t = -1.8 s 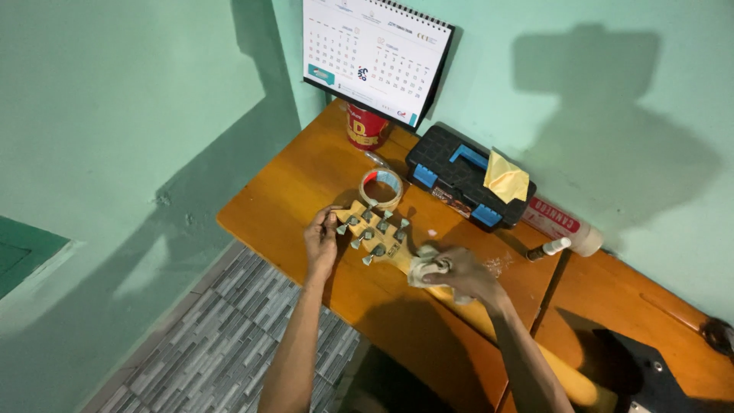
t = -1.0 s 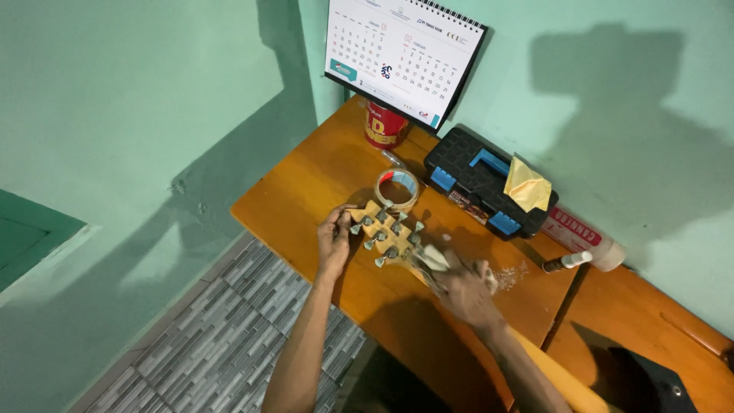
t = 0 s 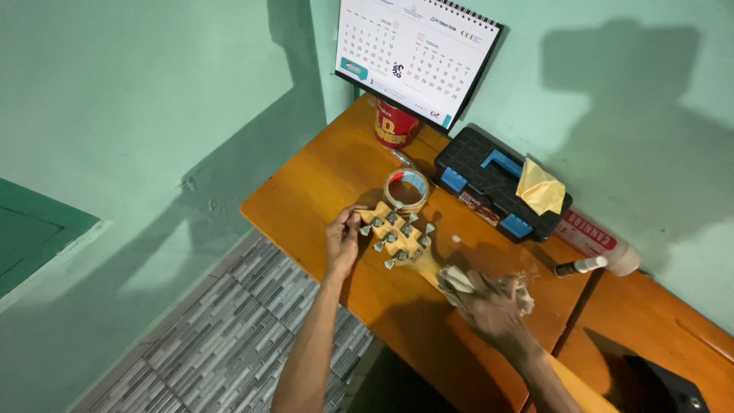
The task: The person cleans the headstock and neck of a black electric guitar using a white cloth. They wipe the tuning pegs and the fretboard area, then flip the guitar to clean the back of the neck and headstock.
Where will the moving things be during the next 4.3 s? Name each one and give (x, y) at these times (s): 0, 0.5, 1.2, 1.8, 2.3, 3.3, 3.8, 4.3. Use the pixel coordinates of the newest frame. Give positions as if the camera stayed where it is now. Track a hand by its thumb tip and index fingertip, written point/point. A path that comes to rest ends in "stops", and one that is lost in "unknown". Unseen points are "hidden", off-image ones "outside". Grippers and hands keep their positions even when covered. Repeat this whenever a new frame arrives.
white cloth: (461, 282) (412, 236) (429, 242) (432, 278) (412, 255) (403, 256) (426, 276) (417, 287)
black electric guitar with wooden neck: (399, 236) (390, 235) (395, 237) (398, 238) (395, 237) (388, 227) (399, 237) (398, 237)
right hand: (462, 299)/(451, 288) (406, 264)/(407, 256) (421, 269)/(420, 253) (430, 279)/(419, 246) (412, 263)/(413, 241) (424, 258)/(401, 252) (437, 281)/(429, 258) (418, 298)/(416, 268)

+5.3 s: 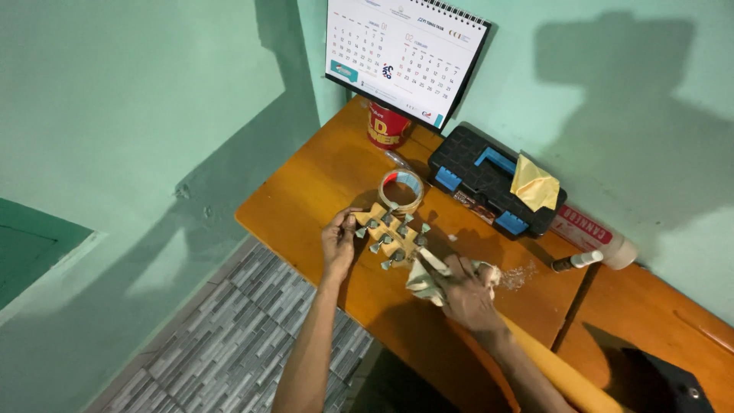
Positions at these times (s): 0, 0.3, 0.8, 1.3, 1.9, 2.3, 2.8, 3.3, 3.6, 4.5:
white cloth: (429, 276) (402, 255) (445, 292) (402, 258) (392, 255) (426, 248) (420, 249) (418, 261) (427, 282) (420, 253)
black electric guitar with wooden neck: (395, 236) (387, 230) (395, 238) (385, 229) (383, 226) (389, 235) stops
right hand: (437, 294)/(431, 279) (418, 266)/(407, 250) (464, 304)/(441, 278) (411, 268)/(402, 253) (398, 266)/(388, 257) (430, 249)/(414, 241) (422, 264)/(411, 244) (433, 260)/(413, 257) (438, 294)/(421, 270) (417, 274)/(422, 251)

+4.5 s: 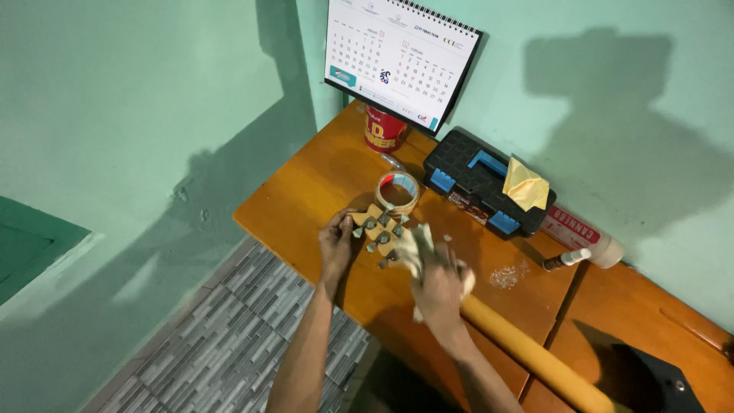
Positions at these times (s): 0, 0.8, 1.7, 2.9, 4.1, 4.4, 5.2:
white cloth: (417, 252) (403, 233) (399, 247) (404, 234) (424, 265) (416, 255) (404, 251)
right hand: (415, 274)/(419, 251) (401, 254)/(411, 231) (408, 261)/(410, 246) (400, 262)/(405, 236) (433, 285)/(425, 265) (428, 279)/(414, 257) (401, 257)/(399, 253)

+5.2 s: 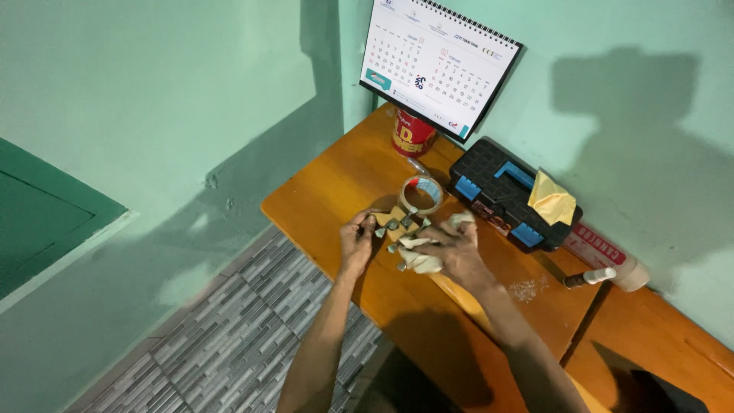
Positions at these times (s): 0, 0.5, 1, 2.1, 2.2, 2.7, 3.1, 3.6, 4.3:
white cloth: (422, 254) (413, 257) (447, 290) (422, 292) (427, 289) (413, 260) (436, 270) (448, 284) (450, 281)
black electric guitar with wooden neck: (400, 229) (397, 227) (411, 241) (411, 242) (412, 243) (400, 234) (408, 241) stops
right hand: (419, 259)/(417, 255) (415, 260)/(407, 257) (462, 299)/(445, 273) (423, 315)/(425, 297) (433, 309)/(431, 297) (421, 280)/(419, 263) (435, 298)/(430, 271) (460, 300)/(443, 273) (453, 294)/(446, 277)

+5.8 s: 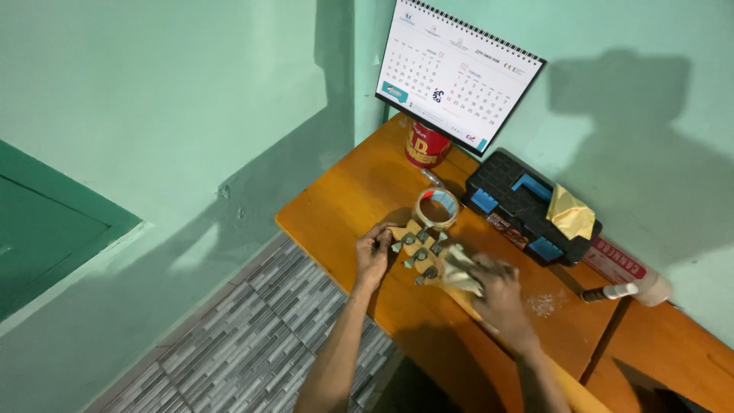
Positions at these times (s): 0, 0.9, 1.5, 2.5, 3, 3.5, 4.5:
white cloth: (461, 271) (465, 275) (397, 223) (399, 223) (420, 221) (386, 234) (392, 223)
left hand: (391, 230)/(398, 225) (393, 230)/(401, 224) (388, 233)/(395, 235) (392, 226)/(398, 232) (391, 228)/(399, 237) (386, 243)/(378, 241) (397, 229)/(401, 237)
right hand: (474, 289)/(456, 270) (460, 294)/(471, 287) (403, 234)/(403, 216) (404, 230)/(407, 226) (424, 225)/(423, 220) (400, 233)/(384, 228) (396, 233)/(393, 212)

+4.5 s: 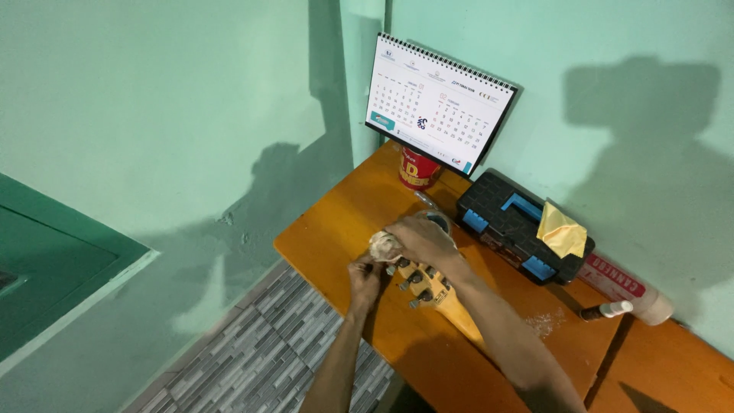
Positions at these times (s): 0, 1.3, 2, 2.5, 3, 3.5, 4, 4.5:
white cloth: (385, 245) (405, 250) (401, 243) (389, 244) (385, 250) (411, 239) (388, 249) (407, 238)
right hand: (388, 255)/(386, 234) (420, 258)/(409, 241) (412, 248)/(408, 234) (384, 257)/(403, 248) (392, 252)/(387, 228) (421, 245)/(415, 232) (381, 256)/(398, 246) (398, 250)/(421, 241)

